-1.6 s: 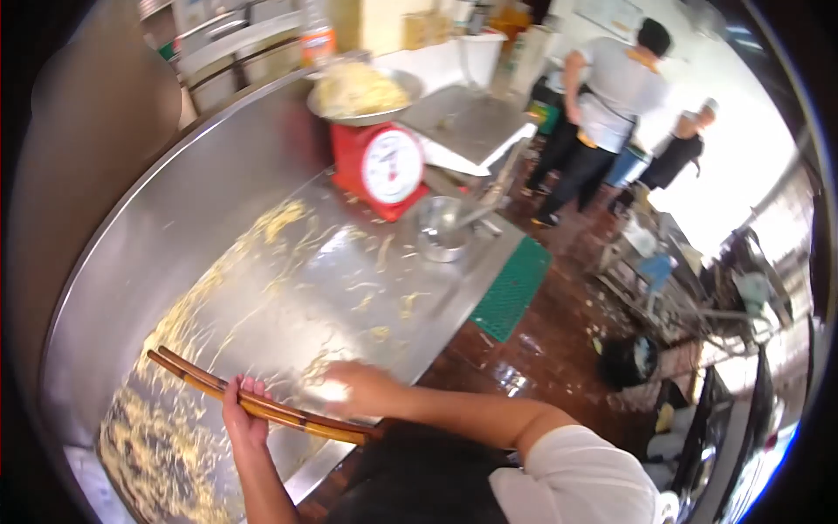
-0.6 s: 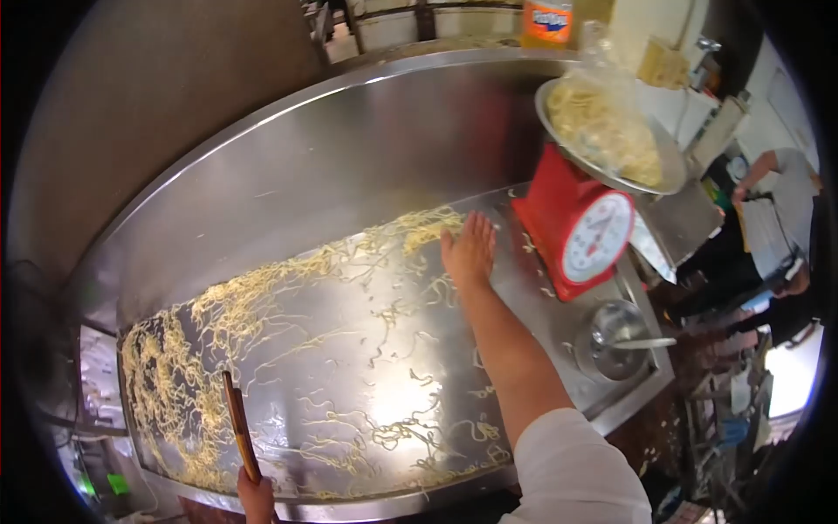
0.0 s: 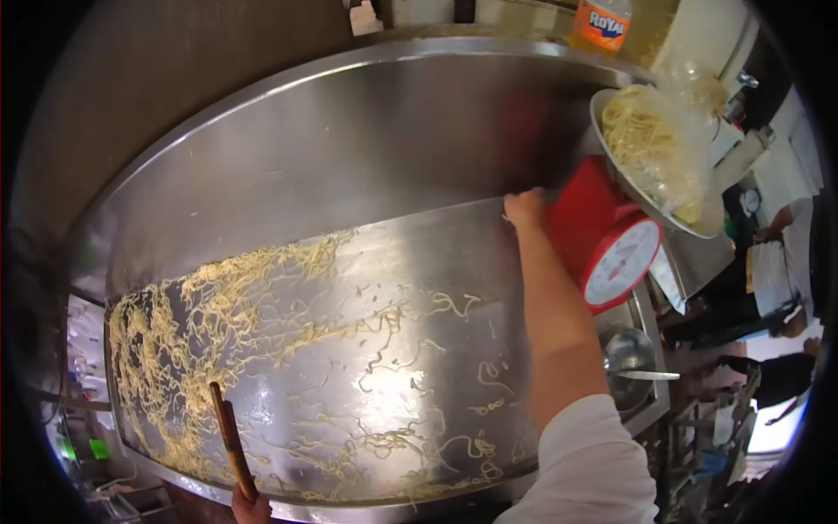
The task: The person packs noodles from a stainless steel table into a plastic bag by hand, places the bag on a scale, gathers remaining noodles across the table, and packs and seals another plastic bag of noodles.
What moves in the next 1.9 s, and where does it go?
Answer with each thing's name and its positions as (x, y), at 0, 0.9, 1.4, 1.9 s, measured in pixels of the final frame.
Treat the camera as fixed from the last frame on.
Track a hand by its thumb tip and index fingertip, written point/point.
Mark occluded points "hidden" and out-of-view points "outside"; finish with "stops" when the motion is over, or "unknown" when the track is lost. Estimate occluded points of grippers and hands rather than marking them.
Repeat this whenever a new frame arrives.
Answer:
pair of long wooden sticks: (240, 469) (242, 478) (253, 470) (263, 469)
left hand: (257, 494)/(248, 478) (261, 507)/(251, 491) (268, 499)/(260, 482) (278, 495)/(268, 478)
right hand: (505, 196)/(537, 189) (349, 263)/(361, 240) (500, 264)/(527, 240) (490, 222)/(517, 199)

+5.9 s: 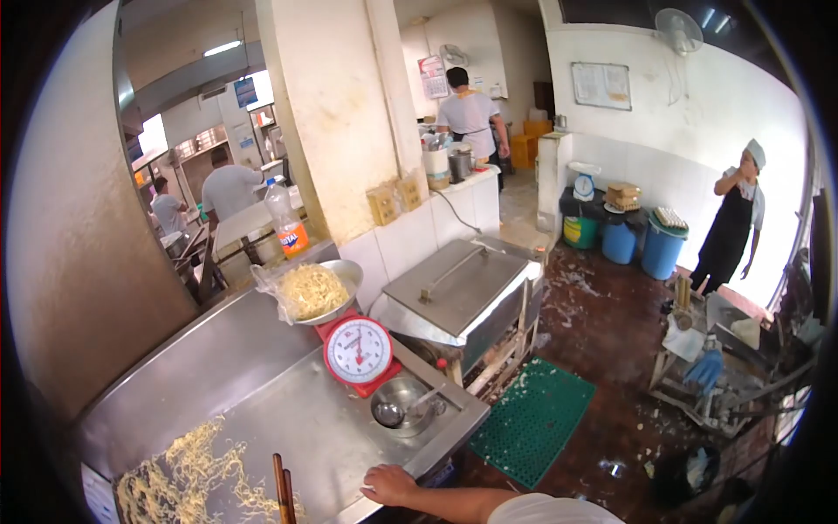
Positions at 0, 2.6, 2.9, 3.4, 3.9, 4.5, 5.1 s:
pair of long wooden sticks: hidden hidden (270, 510) (276, 498) (273, 513) outside outside

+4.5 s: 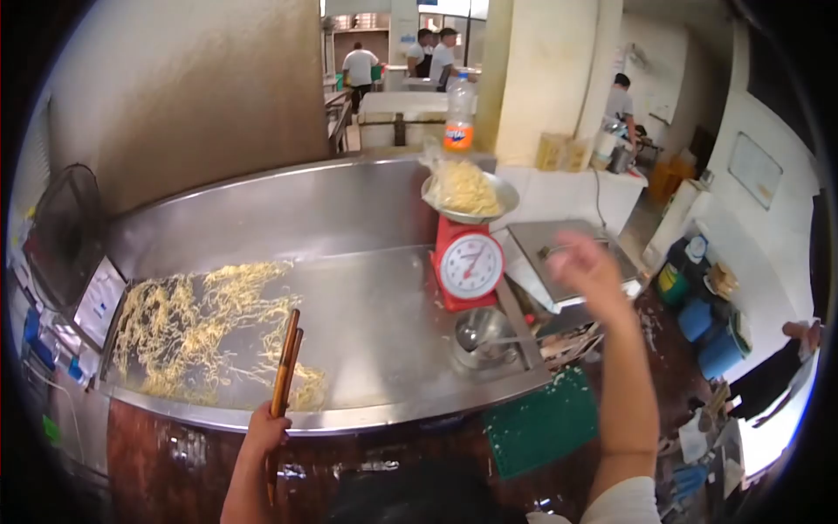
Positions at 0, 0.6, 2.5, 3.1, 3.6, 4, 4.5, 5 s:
pair of long wooden sticks: (279, 400) (228, 406) (253, 369) (369, 332) (428, 327) stops
pile of loose yellow noodles: (196, 327) (196, 327) (196, 327) (196, 327) (196, 327) (196, 327) (170, 334) (171, 320)
left hand: (287, 425)/(284, 411) (237, 432)/(241, 418) (255, 398)/(256, 388) (340, 337)/(334, 328) (280, 472)/(281, 472) outside outside (170, 511)/(176, 515)
right hand: (556, 266)/(558, 238) (415, 323)/(437, 304) (315, 353)/(316, 350) (381, 361)/(384, 332) (380, 389)/(386, 346) (258, 406)/(242, 366) (182, 397)/(163, 373) (136, 385)/(128, 376)

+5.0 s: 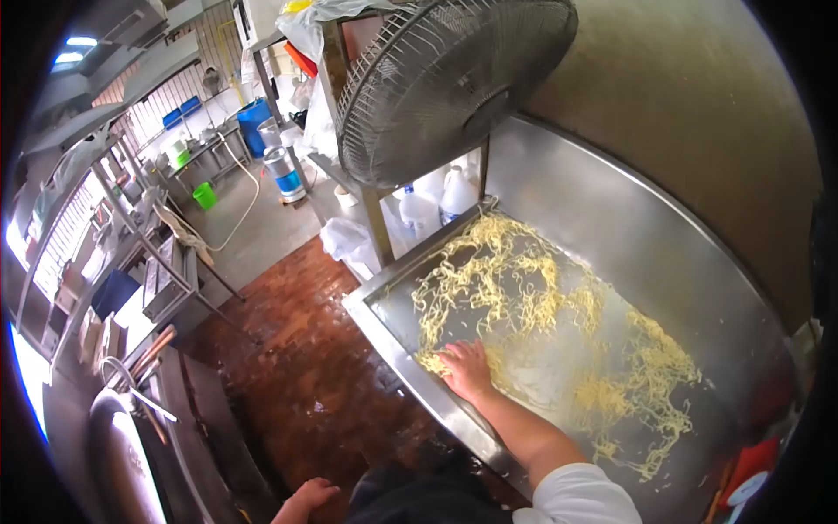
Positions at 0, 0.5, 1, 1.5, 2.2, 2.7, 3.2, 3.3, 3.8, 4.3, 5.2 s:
pile of loose yellow noodles: (550, 321) (585, 335) (585, 351) (580, 341) (609, 368) (607, 371) (615, 355) (613, 340) (608, 352) (618, 378) (614, 348)
left hand: (338, 495)/(334, 490) (346, 388)/(348, 390) (395, 425)/(395, 425) (354, 372)/(351, 374) (399, 303)/(393, 275) (420, 297)/(415, 264) (389, 308)/(390, 280) (395, 303)/(390, 274) (405, 297)/(396, 269) (392, 303)/(385, 276) (403, 296)/(395, 267)
right hand: (446, 377)/(441, 356) (588, 378)/(587, 373) (658, 429)/(671, 426) (459, 396)/(468, 364) (560, 331)/(561, 333) (446, 252)/(450, 244) (585, 293)/(587, 294) (546, 270)/(549, 270) (494, 212)/(495, 208) (627, 315)/(629, 318) (462, 274)/(475, 260)

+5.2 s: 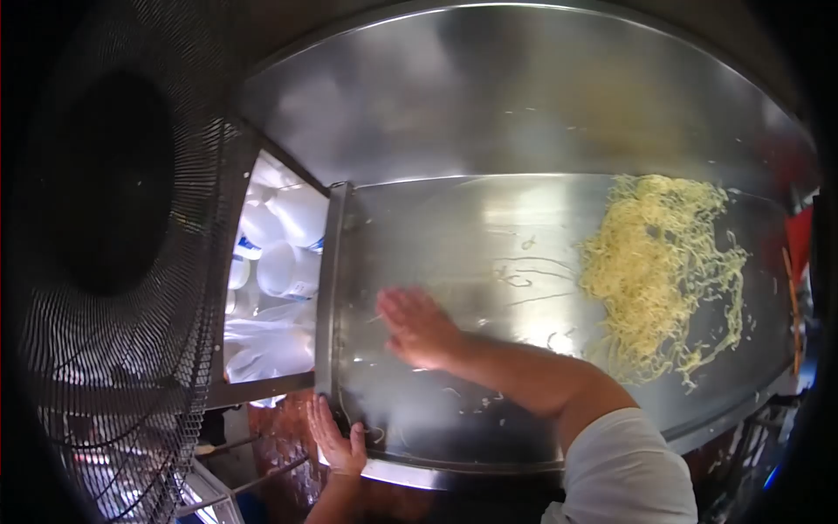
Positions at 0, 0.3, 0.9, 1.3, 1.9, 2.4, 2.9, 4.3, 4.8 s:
pile of loose yellow noodles: (651, 272) (671, 276) (662, 282) (662, 282) (670, 278) (670, 281) (641, 254) (637, 316) (668, 331)
left hand: (361, 426)/(320, 401) (358, 427)/(320, 403) (374, 470)/(338, 447) (384, 505)/(347, 483) (383, 497)/(353, 475) (392, 497)/(365, 472) (519, 464)/(492, 444) (578, 507)/(554, 496) outside/(522, 517)
right hand: (391, 328)/(389, 293) (621, 234)/(619, 224) (364, 382)/(358, 346) (344, 445)/(348, 437) (614, 307)/(615, 310) (510, 344)/(520, 303) (735, 320)/(746, 311) (626, 293)/(621, 285) (722, 199)/(731, 197)

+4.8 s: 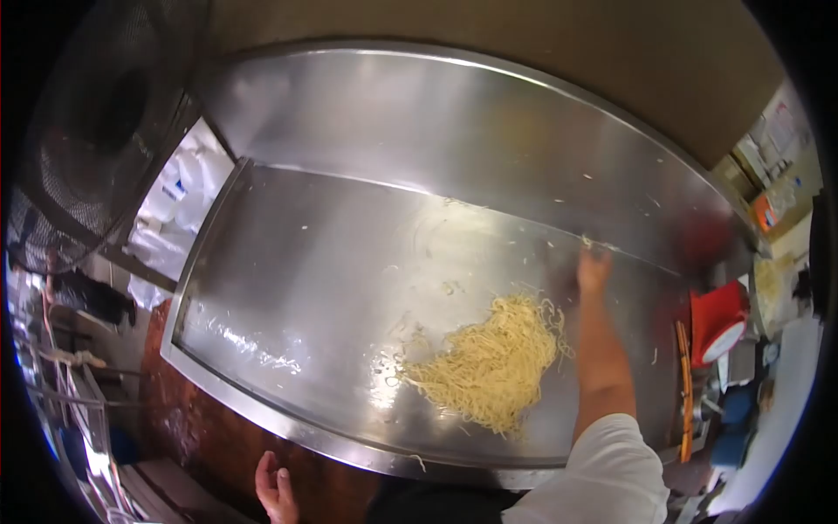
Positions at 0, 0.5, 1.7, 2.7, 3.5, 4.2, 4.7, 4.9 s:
pile of loose yellow noodles: (495, 364) (491, 370) (515, 351) (566, 334) (497, 354) (564, 331) (505, 345) (529, 363)
left hand: (284, 471)/(269, 454) (304, 443)/(291, 424) (350, 438)/(344, 414) (483, 448)/(462, 424) (462, 460)/(441, 437) (435, 468)/(414, 446) (437, 467)/(417, 445) (433, 458)/(416, 436)
right hand: (586, 248)/(603, 250) (459, 370)/(472, 335) (501, 409)/(515, 369) (655, 342)/(643, 310) (563, 341)/(553, 330) (661, 301)/(634, 286) (566, 370)/(571, 355) (621, 359)/(616, 340)

